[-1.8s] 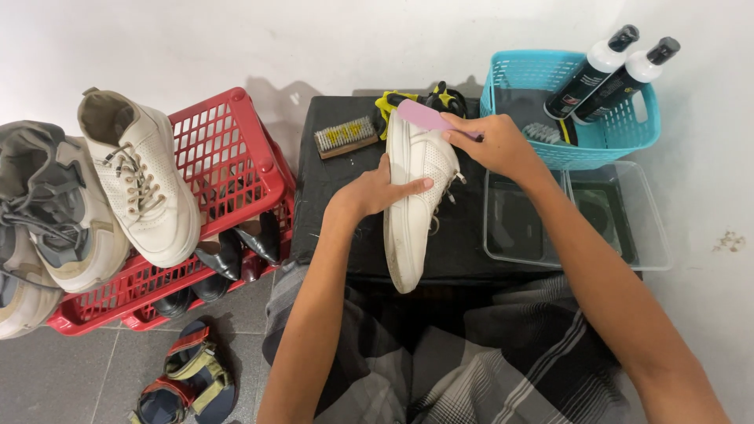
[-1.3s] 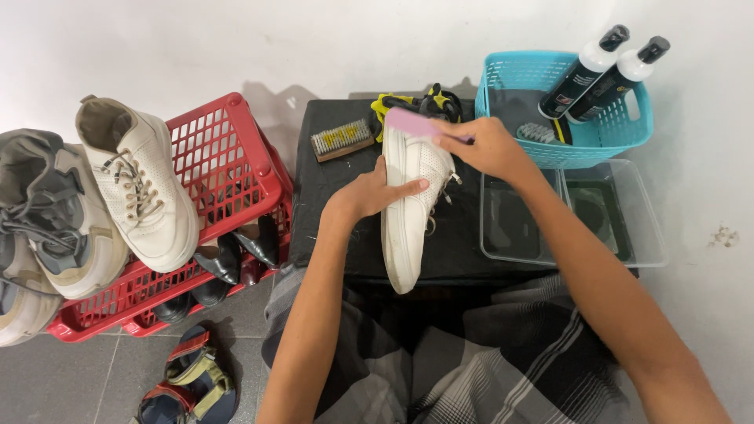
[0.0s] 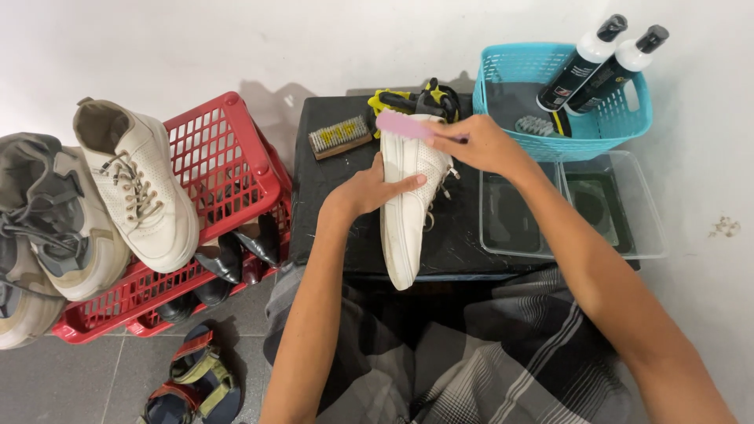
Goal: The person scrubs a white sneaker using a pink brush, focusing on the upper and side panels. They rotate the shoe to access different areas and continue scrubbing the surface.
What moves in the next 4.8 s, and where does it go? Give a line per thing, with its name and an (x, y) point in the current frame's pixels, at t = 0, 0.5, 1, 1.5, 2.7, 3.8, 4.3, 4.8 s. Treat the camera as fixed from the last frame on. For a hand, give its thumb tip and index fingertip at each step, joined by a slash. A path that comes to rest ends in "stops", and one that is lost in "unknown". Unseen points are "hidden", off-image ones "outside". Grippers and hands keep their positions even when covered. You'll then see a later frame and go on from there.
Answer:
pink brush: (412, 127) (416, 121) (412, 129) (408, 136) (415, 120) (423, 114) (413, 116) (416, 114)
right hand: (427, 147)/(419, 127) (432, 138)/(427, 119) (430, 143)/(422, 130) (424, 151)/(419, 134) (430, 135)/(425, 116) (438, 125)/(433, 106) (425, 137)/(421, 117) (431, 130)/(427, 112)

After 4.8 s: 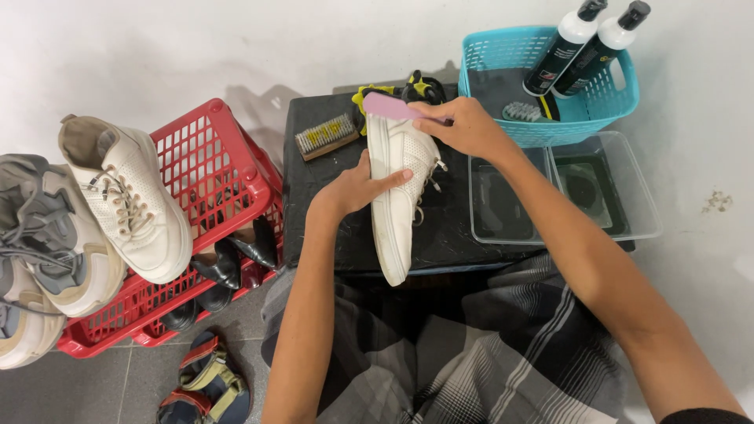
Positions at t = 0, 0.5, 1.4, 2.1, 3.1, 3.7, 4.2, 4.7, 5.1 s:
pink brush: (399, 110) (403, 117) (402, 111) (401, 120) (414, 115) (411, 121) (406, 119) (388, 117) (391, 118)
right hand: (416, 125)/(411, 106) (419, 137)/(414, 116) (415, 127)/(411, 108) (418, 139)/(411, 116) (428, 129)/(422, 111) (426, 137)/(417, 119) (419, 135)/(414, 112) (401, 126)/(396, 112) (409, 128)/(399, 116)

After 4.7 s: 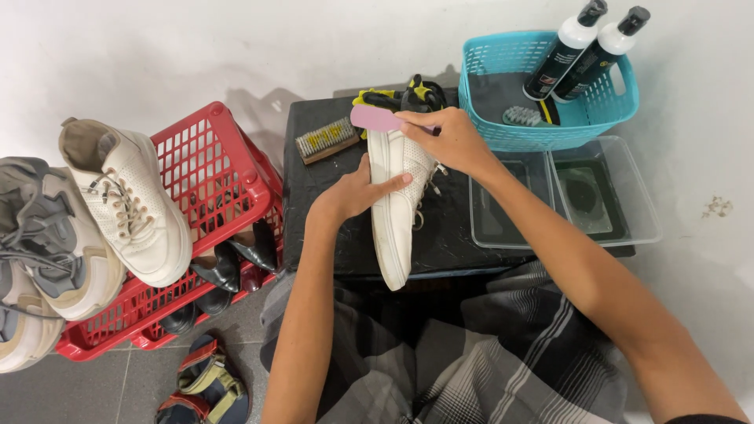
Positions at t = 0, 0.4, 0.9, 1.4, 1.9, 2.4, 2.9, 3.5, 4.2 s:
pink brush: (388, 120) (391, 121) (400, 117) (397, 125) (403, 124) (404, 117) (393, 123) (397, 126) (397, 139)
left hand: (416, 175)/(368, 155) (416, 175)/(367, 157) (414, 175)/(366, 157) (418, 176)/(368, 148) (415, 177)/(366, 144) (412, 177)/(365, 145) (413, 176)/(366, 145) (415, 176)/(367, 151) (422, 191)/(367, 166)
right hand: (401, 129)/(396, 115) (408, 131)/(399, 118) (415, 124)/(409, 107) (409, 140)/(406, 117) (417, 138)/(412, 120) (421, 131)/(415, 110) (411, 140)/(406, 120) (417, 140)/(407, 121) (413, 151)/(406, 132)

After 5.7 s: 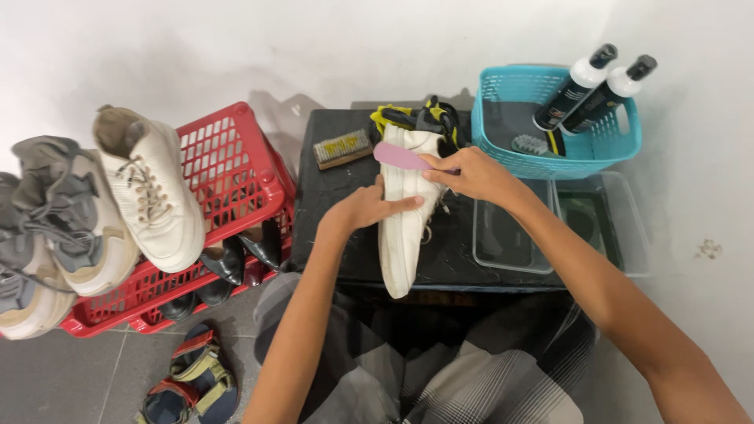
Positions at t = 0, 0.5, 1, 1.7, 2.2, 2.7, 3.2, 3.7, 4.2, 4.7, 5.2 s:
pink brush: (410, 159) (412, 160) (410, 159) (411, 156) (413, 153) (414, 173) (419, 161) (417, 167) (426, 174) stops
left hand: (425, 200)/(379, 178) (427, 201)/(379, 179) (424, 197)/(377, 176) (423, 198)/(378, 179) (424, 210)/(383, 179) (403, 219)/(389, 173) (412, 215)/(381, 169) stops
right hand: (426, 178)/(418, 160) (430, 180)/(422, 164) (429, 176)/(424, 159) (430, 171)/(423, 153) (433, 166)/(423, 148) (431, 185)/(424, 170) (438, 169)/(429, 152) (432, 180)/(426, 163) (444, 184)/(433, 170) (444, 185)/(435, 172) (441, 182)/(429, 169)

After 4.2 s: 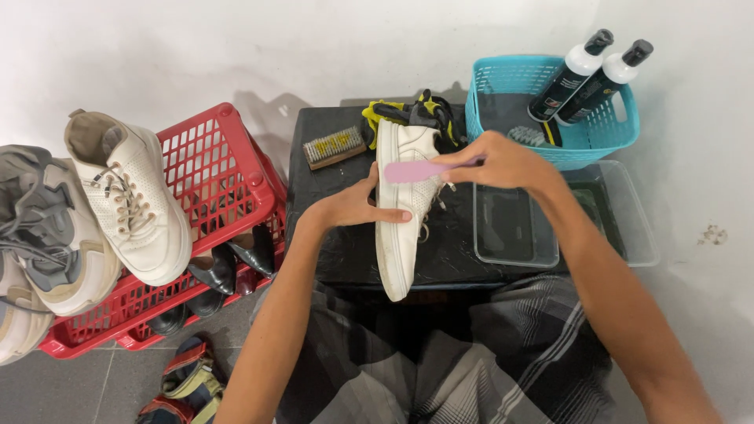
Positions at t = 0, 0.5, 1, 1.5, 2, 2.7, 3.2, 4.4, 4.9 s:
pink brush: (423, 171) (421, 174) (418, 174) (404, 174) (407, 142) (409, 140) (416, 151) (411, 148) (406, 156)
left hand: (410, 216)/(374, 164) (411, 216)/(375, 165) (412, 215)/(376, 164) (409, 216)/(376, 174) (416, 217)/(376, 165) (413, 205)/(373, 172) (410, 192)/(376, 159) (407, 182)/(374, 166) (404, 180)/(373, 169)
right hand: (443, 180)/(430, 166) (442, 182)/(432, 168) (439, 178)/(426, 165) (422, 184)/(412, 169) (426, 158)/(420, 141) (426, 157)/(419, 142) (432, 160)/(424, 145) (427, 160)/(419, 142) (424, 167)/(417, 151)

